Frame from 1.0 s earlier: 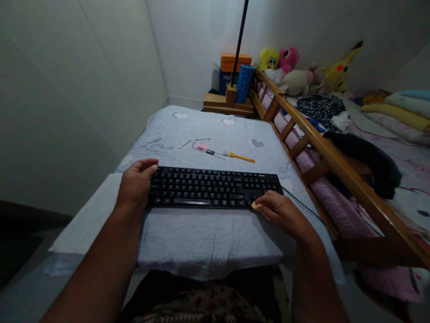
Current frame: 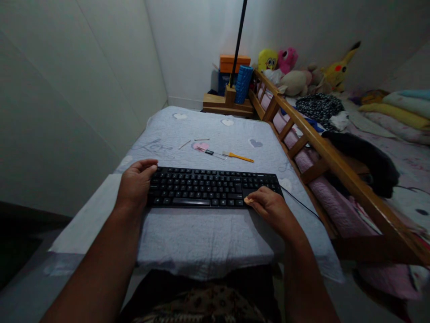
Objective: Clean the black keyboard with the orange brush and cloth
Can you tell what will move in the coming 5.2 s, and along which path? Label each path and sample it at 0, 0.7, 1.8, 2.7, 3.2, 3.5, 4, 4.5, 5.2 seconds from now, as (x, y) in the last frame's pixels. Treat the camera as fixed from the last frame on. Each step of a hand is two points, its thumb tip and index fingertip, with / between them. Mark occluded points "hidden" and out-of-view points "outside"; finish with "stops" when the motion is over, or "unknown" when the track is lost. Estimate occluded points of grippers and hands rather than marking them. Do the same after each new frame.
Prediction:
small orange cloth: (247, 200) (252, 196) (261, 206) (254, 179) (256, 185) (260, 188) (261, 180) (264, 192) (270, 208)
right hand: (249, 200)/(245, 204) (253, 196)/(250, 198) (263, 204)/(259, 208) (255, 178)/(252, 180) (256, 186)/(255, 188) (260, 187)/(259, 193) (261, 180)/(259, 183) (264, 191)/(264, 198) (271, 207)/(269, 212)

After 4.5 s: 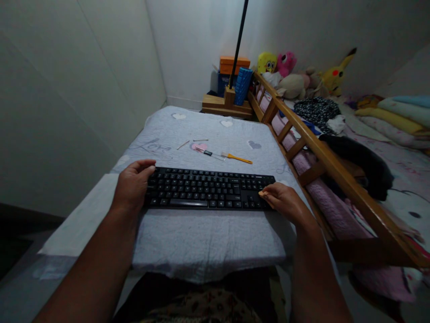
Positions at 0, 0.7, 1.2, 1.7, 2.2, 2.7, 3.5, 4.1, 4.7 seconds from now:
small orange cloth: (263, 194) (268, 210) (264, 180) (269, 199) (274, 210) (268, 179) (278, 206) (274, 179) (282, 201)
right hand: (262, 193)/(262, 200) (269, 209)/(267, 214) (263, 180)/(261, 182) (269, 198)/(267, 202) (275, 208)/(272, 213) (269, 179)/(266, 182) (278, 207)/(275, 211) (274, 179)/(271, 183) (283, 200)/(280, 203)

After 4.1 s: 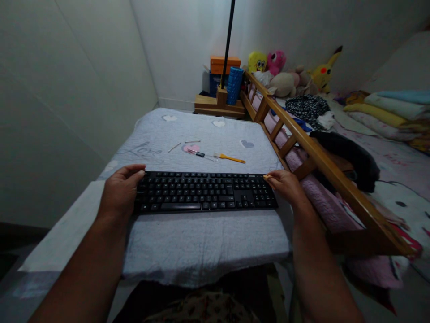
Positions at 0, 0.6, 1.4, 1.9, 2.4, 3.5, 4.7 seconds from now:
small orange cloth: (267, 178) (275, 199) (272, 192) (270, 203) (267, 204) (266, 199) (257, 197)
right hand: (266, 177)/(264, 181) (275, 198)/(273, 201) (272, 193)/(269, 195) (270, 203)/(267, 205) (270, 205)/(264, 206) (269, 200)/(264, 200) (258, 197)/(254, 200)

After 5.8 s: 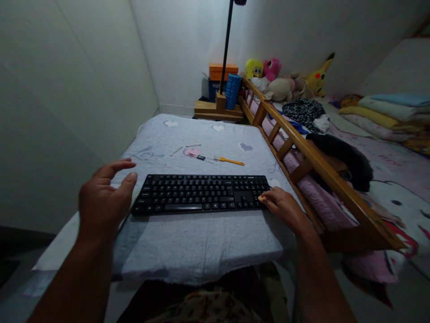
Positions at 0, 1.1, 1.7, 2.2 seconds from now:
small orange cloth: (261, 198) (242, 167) stops
left hand: (135, 173)/(133, 165) (111, 218)/(104, 209) (121, 217)/(104, 206) (120, 215)/(102, 206)
right hand: (262, 198)/(259, 201) (246, 164)/(245, 159) (235, 186)/(230, 179) (225, 200)/(218, 194)

